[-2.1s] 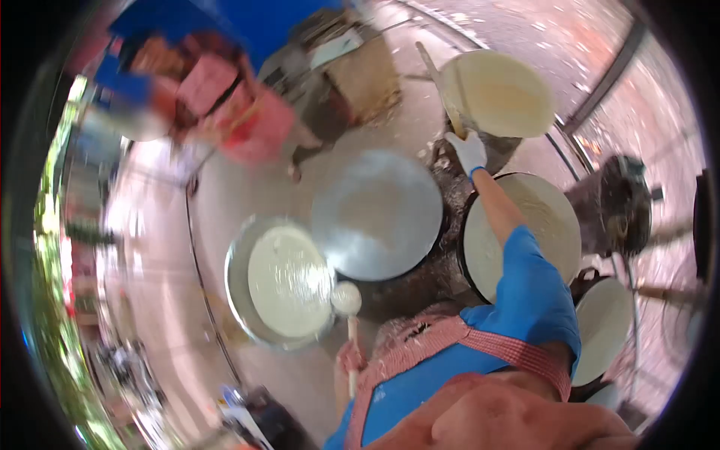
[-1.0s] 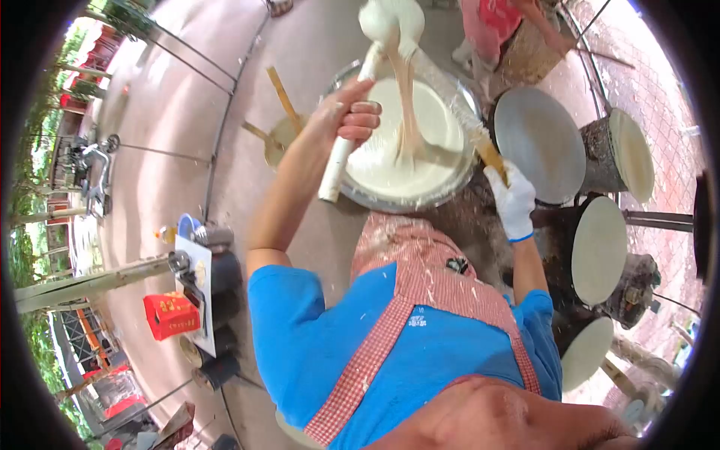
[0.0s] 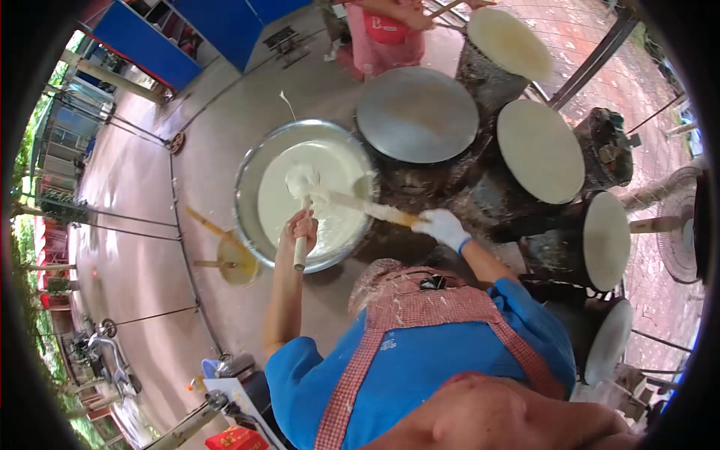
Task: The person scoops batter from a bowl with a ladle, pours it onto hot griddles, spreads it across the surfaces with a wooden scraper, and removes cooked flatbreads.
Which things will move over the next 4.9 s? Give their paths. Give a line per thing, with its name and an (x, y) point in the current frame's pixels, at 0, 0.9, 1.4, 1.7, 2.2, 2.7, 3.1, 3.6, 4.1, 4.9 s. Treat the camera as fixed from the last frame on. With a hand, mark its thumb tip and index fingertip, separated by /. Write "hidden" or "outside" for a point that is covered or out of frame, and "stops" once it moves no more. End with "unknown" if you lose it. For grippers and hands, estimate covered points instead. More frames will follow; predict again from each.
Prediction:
metal ladle with white handle: (305, 208) (408, 90) (359, 140) (350, 160) (353, 159) (349, 203) (349, 223) (346, 246) (351, 256) (317, 269)
long wooden scraper: (374, 209) (481, 88) (450, 102) (418, 106) (453, 103) (425, 111) (421, 120) (425, 121) (444, 116) (412, 170)
left hand: (299, 208)/(309, 209) (405, 110)/(401, 88) (360, 163)/(352, 140) (351, 187)/(343, 165) (356, 185)/(342, 164) (364, 220)/(343, 210) (367, 236)/(351, 229) (365, 256)/(353, 251) (365, 266)/(362, 267) (322, 288)/(318, 284)
right hand: (417, 226)/(422, 223) (483, 145)/(482, 141) (459, 125)/(461, 127) (445, 137)/(445, 136) (464, 124)/(460, 125) (464, 125)/(462, 130) (465, 127)/(461, 128) (471, 121)/(471, 124) (473, 118)/(470, 119) (436, 213)/(440, 209)

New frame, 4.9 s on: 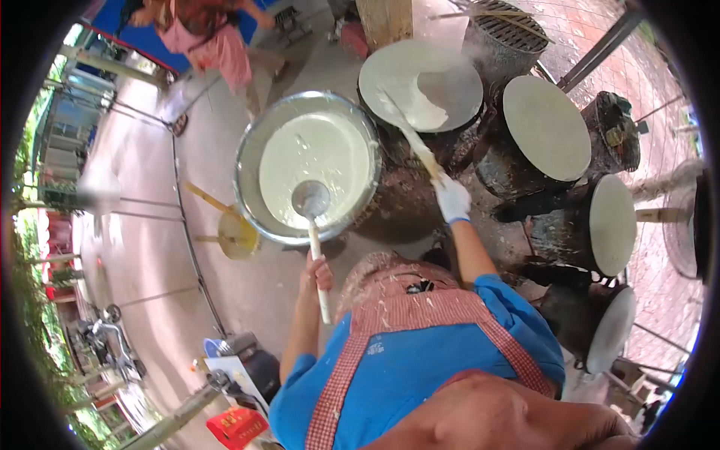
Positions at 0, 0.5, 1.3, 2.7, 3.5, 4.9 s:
metal ladle with white handle: (315, 240) (321, 249) (352, 220) (346, 208) (399, 130) (154, 146)
long wooden scraper: (414, 139) (458, 129) (481, 109) (463, 84) (448, 118) (271, 89)
left hand: (320, 259)/(315, 255) (322, 268)/(323, 281) (351, 249)/(357, 236) (344, 223)/(341, 227) (406, 135)/(408, 145) (153, 146)/(157, 156)
right hand: (438, 184)/(443, 180) (468, 168)/(471, 170) (489, 140)/(490, 142) (482, 115)/(485, 113) (476, 163)/(478, 157) (332, 131)/(338, 108)

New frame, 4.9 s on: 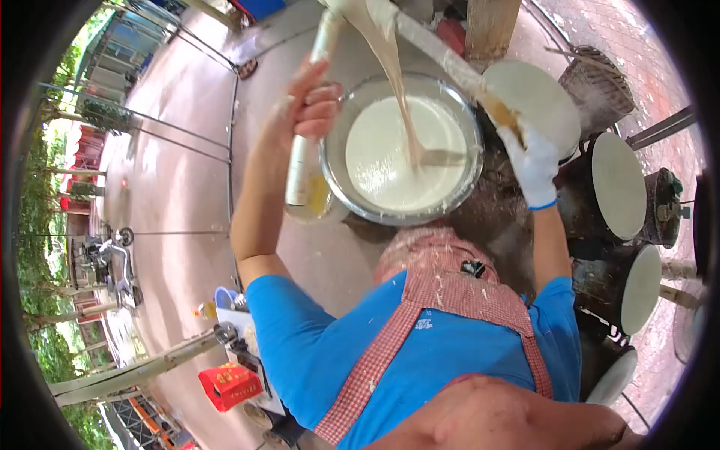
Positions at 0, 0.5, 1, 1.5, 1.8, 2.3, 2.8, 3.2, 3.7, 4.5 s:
metal ladle with white handle: (321, 62) (409, 110) (584, 275) (625, 397) (621, 385) (645, 371) (636, 340) (643, 337) (629, 324) (630, 319)
long wooden scraper: (456, 67) (474, 152) (561, 331) (569, 438) (597, 418) (613, 402) (610, 404) (600, 415) (613, 396) (623, 386)
left hand: (319, 61)/(321, 75) (404, 106)/(398, 113) (584, 270)/(584, 281) (619, 398)/(620, 396) (616, 383)/(621, 385) (640, 364)/(647, 366) (633, 329)/(638, 333) (636, 334)/(643, 332) (624, 326)/(627, 317) (623, 327)/(625, 316)
right hand: (505, 136)/(517, 118) (507, 210)/(508, 212) (540, 363)/(534, 364) (562, 440)/(558, 440) (580, 420)/(578, 420) (601, 403)/(598, 402) (602, 404)/(600, 403) (593, 413)/(592, 410) (597, 410)/(596, 406) (603, 410)/(601, 405)

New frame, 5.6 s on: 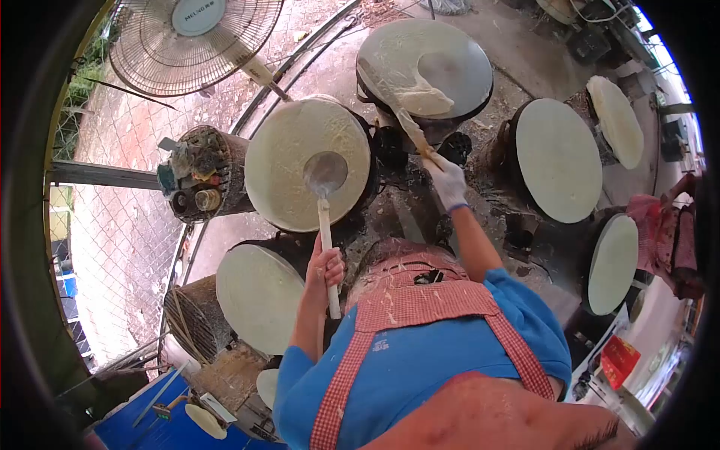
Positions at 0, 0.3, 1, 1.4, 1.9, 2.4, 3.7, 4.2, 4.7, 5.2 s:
metal ladle with white handle: (325, 223) (321, 233) (332, 217) (347, 206) (348, 211) (333, 217) (384, 125) (390, 210) (388, 311) (370, 323)
long wooden scraper: (399, 112) (460, 122) (475, 113) (488, 94) (484, 55) (450, 94) (451, 112) (435, 135) (407, 214) (315, 251)
left hand: (334, 252)/(323, 228) (328, 265)/(321, 248) (335, 257)/(335, 233) (351, 241)/(349, 222) (357, 241)/(356, 228) (337, 236)/(342, 224) (390, 135)/(392, 147) (394, 220)/(405, 232) (393, 316)/(395, 313) (376, 335)/(379, 330)
right hand: (435, 165)/(437, 156) (465, 171)/(468, 166) (480, 147)/(481, 143) (490, 125)/(489, 122) (486, 75)/(485, 78) (470, 128)/(465, 131) (484, 165)/(489, 161) (480, 187)/(483, 175) (466, 221)/(464, 205) (356, 209)/(341, 201)

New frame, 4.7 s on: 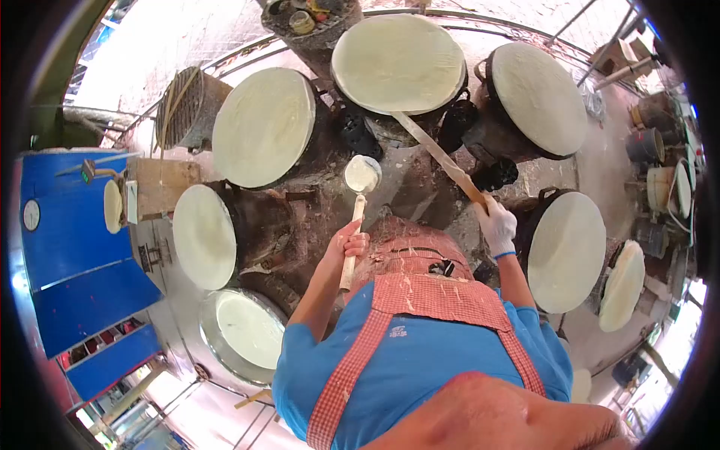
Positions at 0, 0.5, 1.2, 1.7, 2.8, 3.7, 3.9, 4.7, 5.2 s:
metal ladle with white handle: (358, 210) (331, 211) (371, 189) (507, 220) (421, 261) (278, 359) (230, 392) (191, 389) (320, 245)
long wooden scraper: (441, 159) (347, 120) (589, 45) (669, 301) (576, 126) (275, 336) (243, 353) (212, 343) (401, 236)
round cooked flatbread: (398, 63) (398, 63) outside (663, 264) (630, 288) stops
left hand: (358, 219)/(362, 218) (326, 225)/(332, 224) (362, 206)/(368, 207) (492, 225)/(503, 227) (421, 276)/(427, 267) (275, 357)/(278, 358) (232, 391)/(239, 397) (203, 397)/(210, 405) (315, 247)/(322, 249)
right hand: (477, 206)/(486, 194) (408, 121)/(404, 105) (590, 46)/(586, 45) (659, 292)/(656, 293) (574, 174)/(573, 172) (286, 331)/(287, 317) (263, 348)/(260, 337) (247, 343)/(251, 331) (455, 264)/(460, 257)

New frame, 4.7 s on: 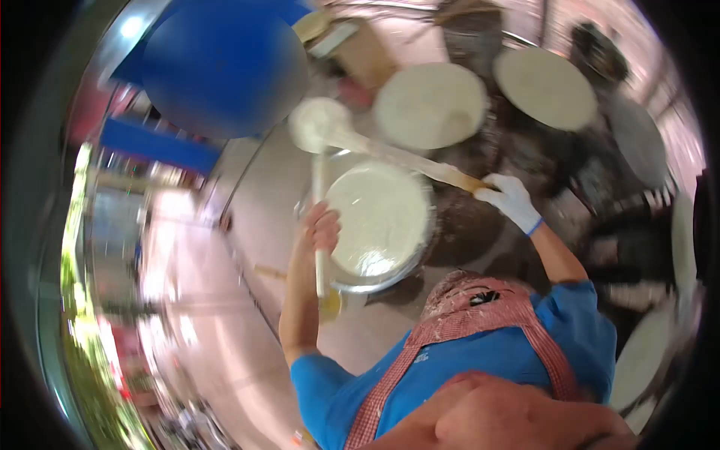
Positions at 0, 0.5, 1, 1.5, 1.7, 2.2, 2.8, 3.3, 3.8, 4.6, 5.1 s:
metal ladle with white handle: (319, 180) (585, 188) (649, 138) (651, 85) (619, 113) (588, 126) (599, 128) (583, 163) (572, 175) (564, 187) (542, 177)
long wooden scraper: (416, 164) (602, 240) (670, 183) (670, 167) (656, 137) (672, 165) (660, 147) (656, 130) (642, 133) (632, 140) (635, 170)
left hand: (320, 203)/(314, 221) (579, 186)/(587, 190) (650, 148)/(648, 136) (648, 101)/(650, 82) (612, 125)/(616, 108) (580, 142)/(580, 125) (598, 150)/(594, 126) (589, 185)/(577, 167) (579, 194)/(566, 179) (574, 208)/(560, 195) (544, 195)/(537, 183)
right hand: (476, 195)/(480, 192) (617, 289)/(617, 289) (666, 213)/(667, 213) (664, 193)/(663, 193) (655, 165)/(656, 168) (665, 188)/(661, 187) (668, 179)/(664, 177) (670, 164)/(666, 162) (661, 165)/(657, 160) (661, 165)/(659, 167) (631, 212)/(633, 209)

